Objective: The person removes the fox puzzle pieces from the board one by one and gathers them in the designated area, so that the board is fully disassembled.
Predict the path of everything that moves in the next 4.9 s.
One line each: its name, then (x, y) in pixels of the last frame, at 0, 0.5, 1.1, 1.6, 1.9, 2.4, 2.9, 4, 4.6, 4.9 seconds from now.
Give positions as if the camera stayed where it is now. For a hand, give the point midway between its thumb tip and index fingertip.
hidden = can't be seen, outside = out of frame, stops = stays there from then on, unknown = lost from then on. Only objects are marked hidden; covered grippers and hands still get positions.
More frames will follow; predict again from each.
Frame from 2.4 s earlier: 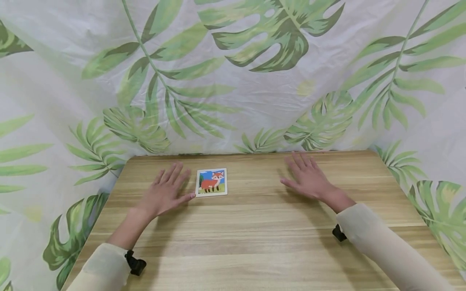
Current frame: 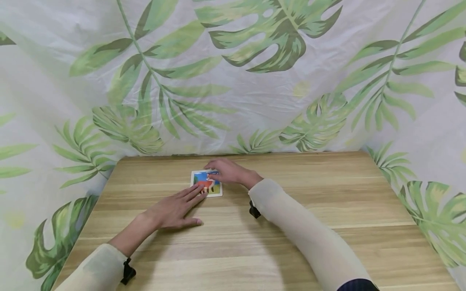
right hand: (198, 172) (193, 173) stops

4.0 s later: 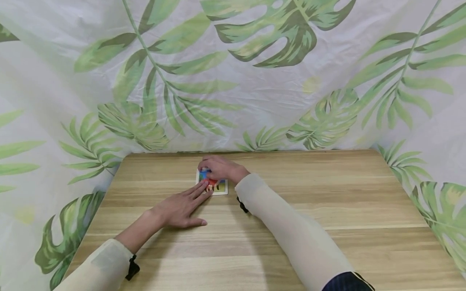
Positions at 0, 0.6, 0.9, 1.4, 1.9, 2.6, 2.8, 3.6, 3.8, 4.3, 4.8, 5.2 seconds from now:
blue sky and green tree puzzle piece: (203, 174) (203, 174) (203, 174) (203, 174) (204, 174) (204, 174) (204, 173) (212, 167) (216, 167) (228, 169) (241, 171) (248, 172)
right hand: (195, 172) (195, 173) (195, 173) (194, 171) (196, 171) (196, 170) (196, 169) (205, 164) (209, 164) (219, 166) (232, 167) (240, 169)

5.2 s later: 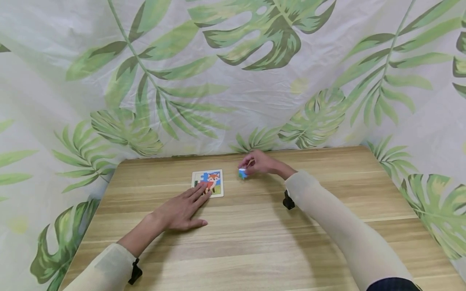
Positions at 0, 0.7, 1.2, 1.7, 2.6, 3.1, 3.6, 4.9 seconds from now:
blue sky and green tree puzzle piece: (242, 173) (253, 175) (253, 175) (252, 175) (253, 177) hidden hidden hidden
right hand: (234, 170) (244, 172) (244, 173) (243, 172) (235, 172) (220, 174) (211, 172) (199, 175)

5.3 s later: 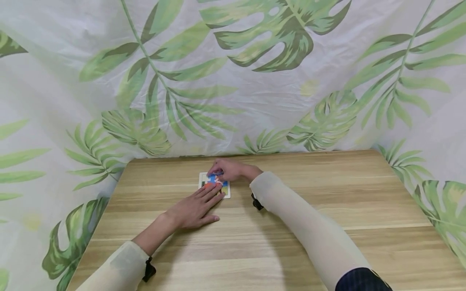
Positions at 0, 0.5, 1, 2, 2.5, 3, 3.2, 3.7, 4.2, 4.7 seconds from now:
blue sky puzzle piece: (213, 178) (213, 178) (213, 177) (213, 177) (213, 177) (213, 176) (215, 174) (222, 173) (235, 171) (250, 171)
right hand: (205, 177) (205, 177) (205, 176) (206, 176) (207, 177) (208, 175) (209, 174) (215, 173) (227, 171) (242, 171)

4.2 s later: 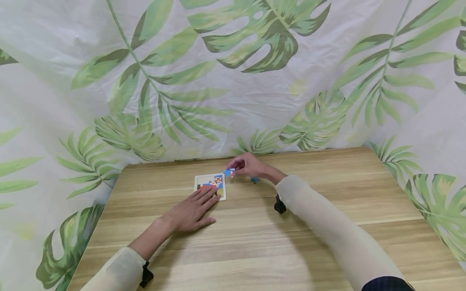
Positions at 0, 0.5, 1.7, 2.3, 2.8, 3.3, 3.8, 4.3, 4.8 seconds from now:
blue sky puzzle piece: (229, 172) (244, 172) (271, 171) (271, 176) stops
right hand: (222, 172) (236, 172) (262, 171) (262, 177) (263, 177) (263, 177) (262, 176) (244, 176) (224, 177)

